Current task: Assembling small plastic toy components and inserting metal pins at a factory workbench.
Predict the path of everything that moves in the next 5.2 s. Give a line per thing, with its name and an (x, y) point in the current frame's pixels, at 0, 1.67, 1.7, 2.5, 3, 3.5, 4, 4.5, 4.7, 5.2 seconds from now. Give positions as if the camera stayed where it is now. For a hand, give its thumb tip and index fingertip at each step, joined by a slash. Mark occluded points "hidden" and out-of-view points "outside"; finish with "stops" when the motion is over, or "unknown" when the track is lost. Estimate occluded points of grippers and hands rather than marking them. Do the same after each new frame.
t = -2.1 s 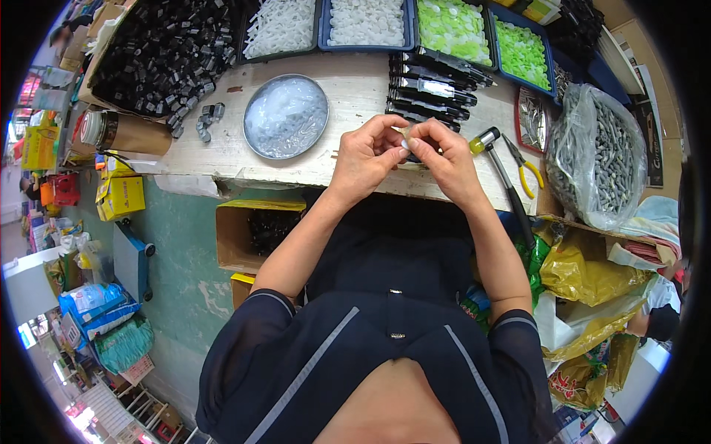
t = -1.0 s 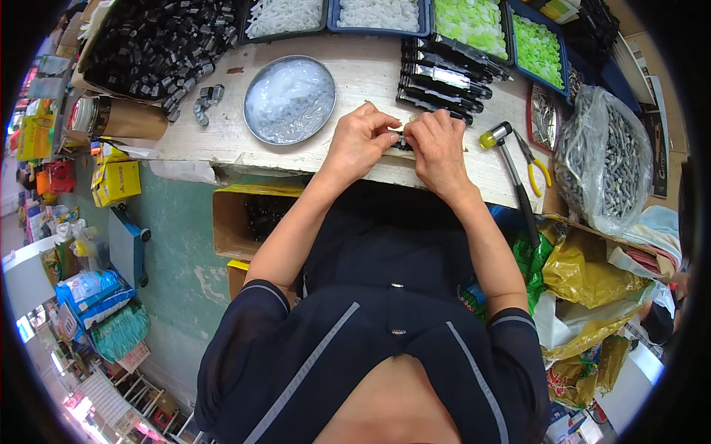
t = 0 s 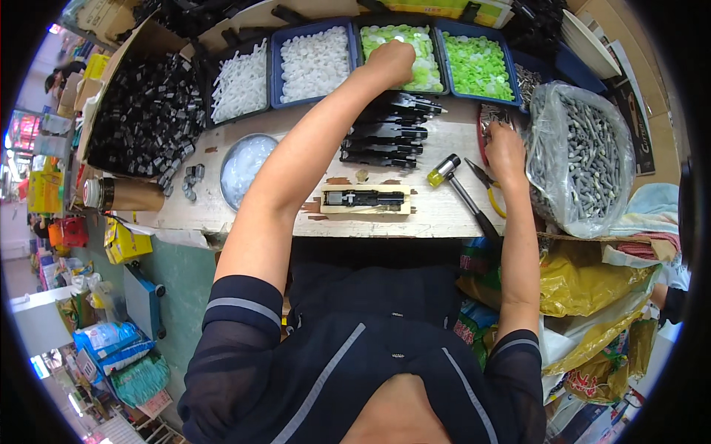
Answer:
small pale plastic gear: hidden hidden hidden hidden hidden hidden hidden (412, 157) (389, 187) (376, 197)
thin metal pin: hidden hidden hidden hidden hidden hidden hidden (463, 151) (401, 177) (378, 193)
left hand: (406, 77)/(402, 67) (361, 203)/(361, 198) (359, 203)/(360, 197) (357, 205)/(358, 187) (360, 199)/(362, 188) (477, 81)/(478, 77) (481, 66)/(480, 65) (408, 159)/(409, 148) (384, 192)/(381, 180) (374, 203)/(370, 193)
right hand: (495, 138)/(494, 132) (361, 185)/(369, 190) (361, 186)/(368, 189) (373, 200)/(370, 196) (414, 180)/(412, 174) (491, 139)/(494, 133) (495, 143)/(489, 132) (471, 149)/(467, 144) (412, 171)/(406, 170) (380, 185)/(380, 186)

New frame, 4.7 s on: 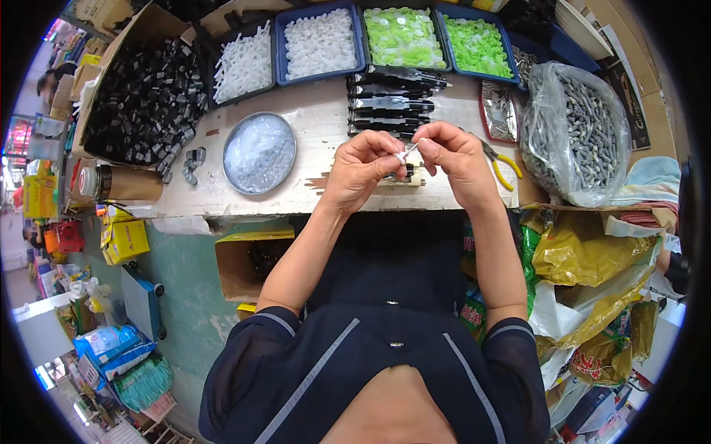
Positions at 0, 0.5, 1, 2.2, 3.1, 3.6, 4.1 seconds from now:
black plastic toy chassis: (389, 174) (389, 174) (389, 174) (379, 172) (368, 173) stops
small pale plastic gear: (401, 157) (388, 167) (379, 165) hidden hidden hidden hidden
thin metal pin: (412, 148) (390, 164) (381, 168) hidden hidden hidden hidden
left hand: (396, 162)/(393, 150) (385, 174)/(382, 164) (374, 173)/(372, 159) (373, 176)/(372, 167) (256, 78)/(251, 68) (240, 58)/(241, 54) (236, 64)/(237, 54)
right hand: (423, 141)/(417, 141) (393, 154)/(391, 157) (391, 171)/(389, 162) (422, 142)/(424, 138) (573, 123)/(572, 116) (593, 122)/(590, 122) (580, 123)/(582, 118)

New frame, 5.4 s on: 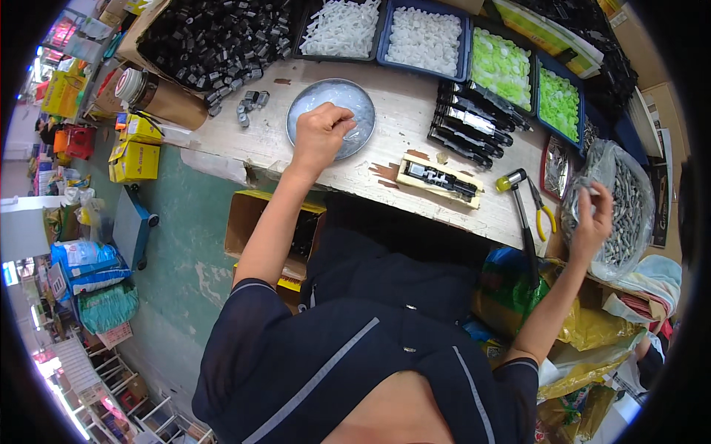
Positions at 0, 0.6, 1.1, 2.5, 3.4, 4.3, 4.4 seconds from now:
grey cylindrical toy part: (590, 191) (510, 178) (436, 161) (469, 185) (461, 185) stops
white plastic rod: (351, 120) (349, 113) (403, 143) (438, 175) hidden hidden hidden
left hand: (353, 122)/(352, 114) (348, 117)/(349, 111) (397, 138)/(399, 133) (437, 185)/(441, 169) (436, 186)/(438, 183) (431, 193)/(436, 190) (431, 193)/(436, 190)
right hand: (585, 194)/(591, 186) (502, 183)/(507, 172) (439, 173)/(449, 168) (472, 194)/(476, 184) (472, 194)/(472, 185) (564, 21)/(564, 14) (562, 13)/(563, 6)

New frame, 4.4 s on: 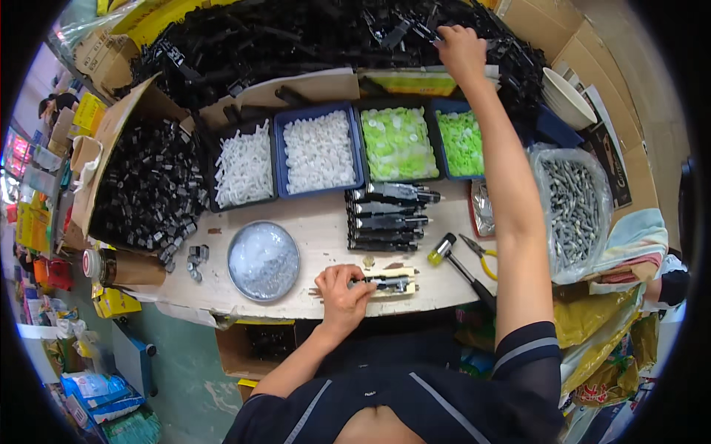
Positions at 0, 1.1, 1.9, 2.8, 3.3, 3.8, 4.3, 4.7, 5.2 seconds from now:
yellow-faced mallet: (465, 274) (465, 274) (465, 274) (465, 274) (459, 282) (446, 303) (443, 303) (414, 294) (389, 289)
black plastic toy chassis: (375, 285) (374, 283) (376, 281) (356, 284) (378, 284) (379, 282) (378, 282) (371, 286) (354, 282)
black plastic toy cover: hidden (377, 89) (403, 152) (355, 277) (378, 277) (379, 275) (379, 276) (371, 278) (355, 277)
black plastic toy shell: (427, 33) (398, 128) stops
left hand: (370, 291)/(372, 288) (372, 287)/(373, 283) (370, 284)/(369, 280) (349, 286)/(352, 265) (340, 286)/(372, 275) (344, 285)/(376, 275) (345, 282)/(369, 264) (346, 283)/(356, 257) (376, 311)/(379, 297)
right hand: (440, 42)/(439, 33) (392, 93)/(389, 83) (411, 176)/(416, 153) (367, 284)/(359, 268) (448, 265)/(447, 255) (416, 286)/(421, 278) (414, 286)/(419, 280) (390, 276)/(389, 268) (363, 278)/(363, 271)

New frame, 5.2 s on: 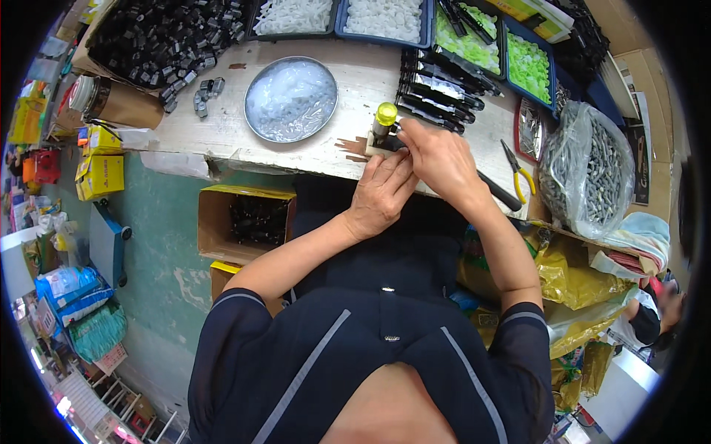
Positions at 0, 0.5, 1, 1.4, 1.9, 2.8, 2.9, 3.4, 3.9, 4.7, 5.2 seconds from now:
yellow-faced mallet: (442, 155) (506, 193) (498, 186) stops
black plastic toy chassis: (394, 145) (421, 154) (463, 73) (441, 62) hidden hidden hidden hidden hidden hidden hidden
black plastic toy cover: (394, 142) (421, 150) (464, 68) (441, 58) hidden hidden hidden hidden hidden hidden hidden
black plastic toy chassis: (451, 17) (451, 17) (451, 17) (451, 13) (541, 64) (429, 143) (428, 153) (425, 148) (422, 147) (438, 149) (438, 149)
small grey toy canopy: (201, 107) (201, 107) (201, 107) (201, 107) (203, 109) (272, 96) (320, 106) (386, 140) (386, 141) (381, 143) (381, 143)
left hand: (406, 188)/(414, 172) (394, 151)/(411, 140) (433, 81)/(457, 79) (426, 80)/(436, 66) (215, 111)/(204, 105) (276, 109)/(270, 90) (321, 121)/(319, 101) (381, 150)/(390, 132) (381, 141)/(382, 136) (403, 21)/(398, 10) (395, 1)/outside
right hand: (408, 142)/(409, 135) (488, 165)/(492, 152) (513, 109)/(511, 98) (461, 34)/(460, 31) (517, 64)/(526, 60) (380, 168)/(371, 140) (373, 175)/(371, 140) (430, 153)/(430, 137) (424, 158)/(424, 149) (529, 139)/(528, 135) (537, 132)/(534, 125)

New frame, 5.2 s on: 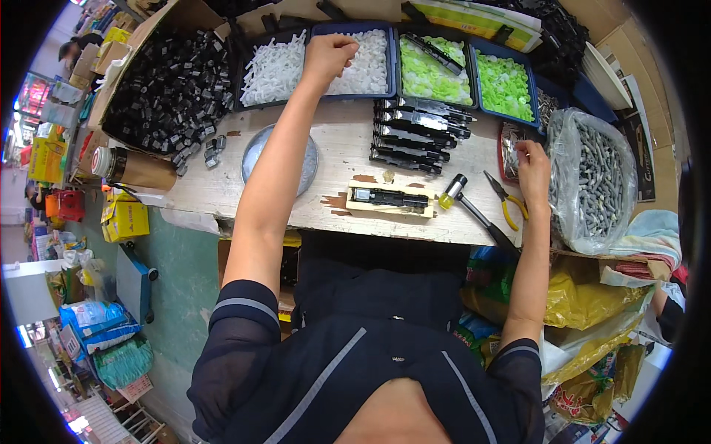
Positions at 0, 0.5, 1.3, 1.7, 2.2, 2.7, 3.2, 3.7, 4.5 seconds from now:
black plastic toy chassis: (393, 199) (393, 199) (393, 199) (393, 199) (375, 197) (394, 200) stops
small white gear: (355, 46) (405, 189) (390, 186) (388, 184) hidden hidden hidden hidden hidden
thin metal pin: hidden (415, 182) (398, 189) (392, 179) hidden hidden hidden hidden hidden
small pale green gear: hidden hidden hidden hidden hidden hidden hidden (419, 61) (406, 194)
left hand: (359, 51)/(360, 48) (406, 193)/(411, 175) (389, 193)/(393, 177) (386, 192)/(388, 177) (372, 195)/(374, 180) (394, 156)/(387, 148) (427, 89)/(428, 84) (422, 65)/(422, 66) (402, 202)/(403, 194)
right hand: (524, 151)/(520, 145) (424, 181)/(423, 174) (404, 188)/(404, 180) (393, 187)/(397, 184) (386, 191)/(385, 188) (504, 163)/(503, 159) (516, 166)/(514, 161) (525, 154)/(523, 148) (414, 177)/(412, 172)

